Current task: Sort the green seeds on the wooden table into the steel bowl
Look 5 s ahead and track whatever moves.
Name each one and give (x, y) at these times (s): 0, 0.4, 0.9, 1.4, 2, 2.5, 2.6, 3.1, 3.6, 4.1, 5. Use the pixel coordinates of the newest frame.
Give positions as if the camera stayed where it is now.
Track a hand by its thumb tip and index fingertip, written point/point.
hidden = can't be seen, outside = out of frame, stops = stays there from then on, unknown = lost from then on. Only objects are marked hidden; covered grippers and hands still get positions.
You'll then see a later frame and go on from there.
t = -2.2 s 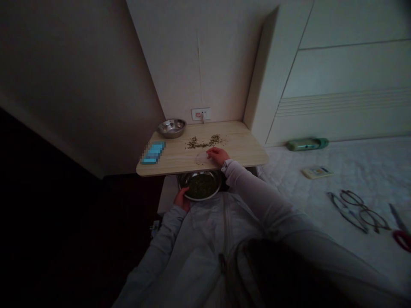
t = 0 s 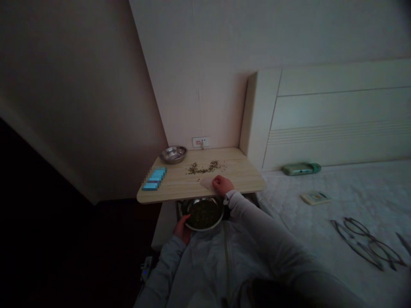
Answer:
clear plastic scraper: (207, 183) (220, 178) (228, 166) (223, 169) (212, 178) (207, 188) (206, 185) (206, 178) (203, 178) (203, 179) (202, 182)
right hand: (213, 182)/(214, 183) (225, 177)/(225, 178) (233, 166)/(232, 167) (230, 171)/(227, 168) (220, 177)/(217, 175) (216, 184)/(212, 183) (215, 183)/(211, 182) (213, 176)/(210, 173) (211, 177)/(208, 175) stops

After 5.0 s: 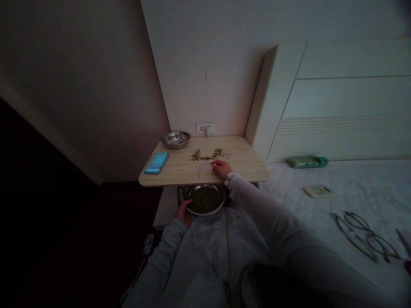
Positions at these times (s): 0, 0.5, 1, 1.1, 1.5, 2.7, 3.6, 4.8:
clear plastic scraper: (205, 169) (204, 173) (205, 178) (205, 176) (205, 166) (205, 171) stops
right hand: (214, 167)/(210, 165) (212, 170)/(208, 168) (212, 173)/(208, 173) (213, 172)/(209, 171) (213, 166)/(210, 163) (214, 169)/(209, 167) stops

